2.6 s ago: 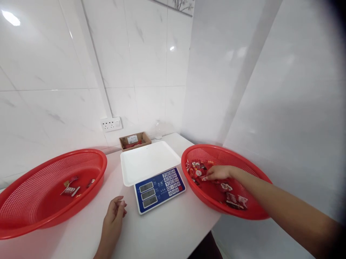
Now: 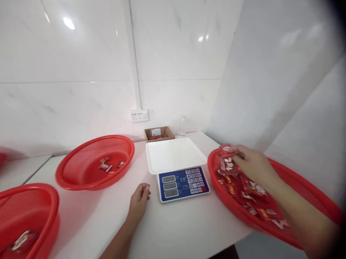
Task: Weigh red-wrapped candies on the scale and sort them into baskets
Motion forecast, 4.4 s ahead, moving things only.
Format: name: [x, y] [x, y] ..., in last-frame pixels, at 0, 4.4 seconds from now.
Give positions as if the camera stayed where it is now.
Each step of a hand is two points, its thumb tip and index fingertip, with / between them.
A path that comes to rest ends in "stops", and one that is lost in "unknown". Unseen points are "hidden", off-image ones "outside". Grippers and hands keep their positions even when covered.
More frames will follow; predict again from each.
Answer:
dark red candy packet: [228, 163] [165, 161]

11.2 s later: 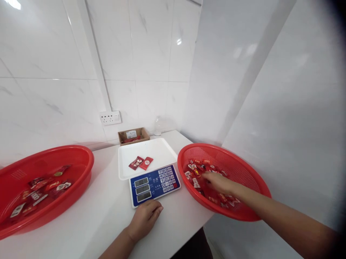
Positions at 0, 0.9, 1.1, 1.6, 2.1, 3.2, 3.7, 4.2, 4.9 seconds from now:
handful of red-wrapped candies: hidden hidden [203, 175] [198, 156] [158, 153] [152, 153] [148, 151] [142, 154] [147, 156]
right hand: [205, 183]/[202, 184] [207, 190]/[197, 185] [206, 182]/[202, 181] [200, 160]/[198, 159] [155, 152]/[155, 152] [148, 146]/[148, 144] [143, 154]/[142, 148] [139, 155]/[138, 152] [158, 223]/[159, 229]

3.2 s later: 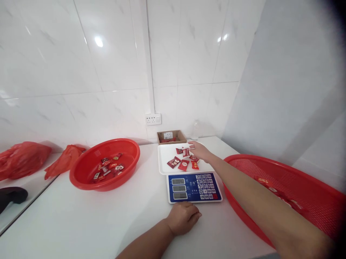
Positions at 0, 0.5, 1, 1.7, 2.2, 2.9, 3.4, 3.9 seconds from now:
dark red candy packet: [174, 163] [174, 163] [174, 163] [174, 163] [174, 163] [175, 160] [160, 153] [120, 154]
handful of red-wrapped candies: [188, 155] [184, 152] [179, 154] [191, 156] stops
left hand: [198, 214]/[198, 216] [199, 215]/[198, 217] [199, 215]/[198, 217] [198, 211]/[198, 214] [202, 196]/[203, 195] [176, 162]/[177, 159] [161, 157]/[161, 155] [126, 154]/[124, 150]
right hand: [187, 148]/[187, 145] [180, 154]/[180, 149] [179, 154]/[177, 151] [195, 224]/[196, 231] [196, 218]/[194, 223] [196, 218]/[196, 225] [196, 220]/[195, 226] unknown

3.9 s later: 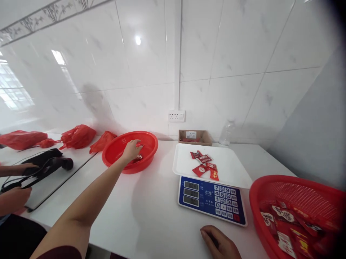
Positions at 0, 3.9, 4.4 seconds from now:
left hand: [143, 146]/[143, 142] [205, 164]/[213, 162] [143, 144]/[147, 141]

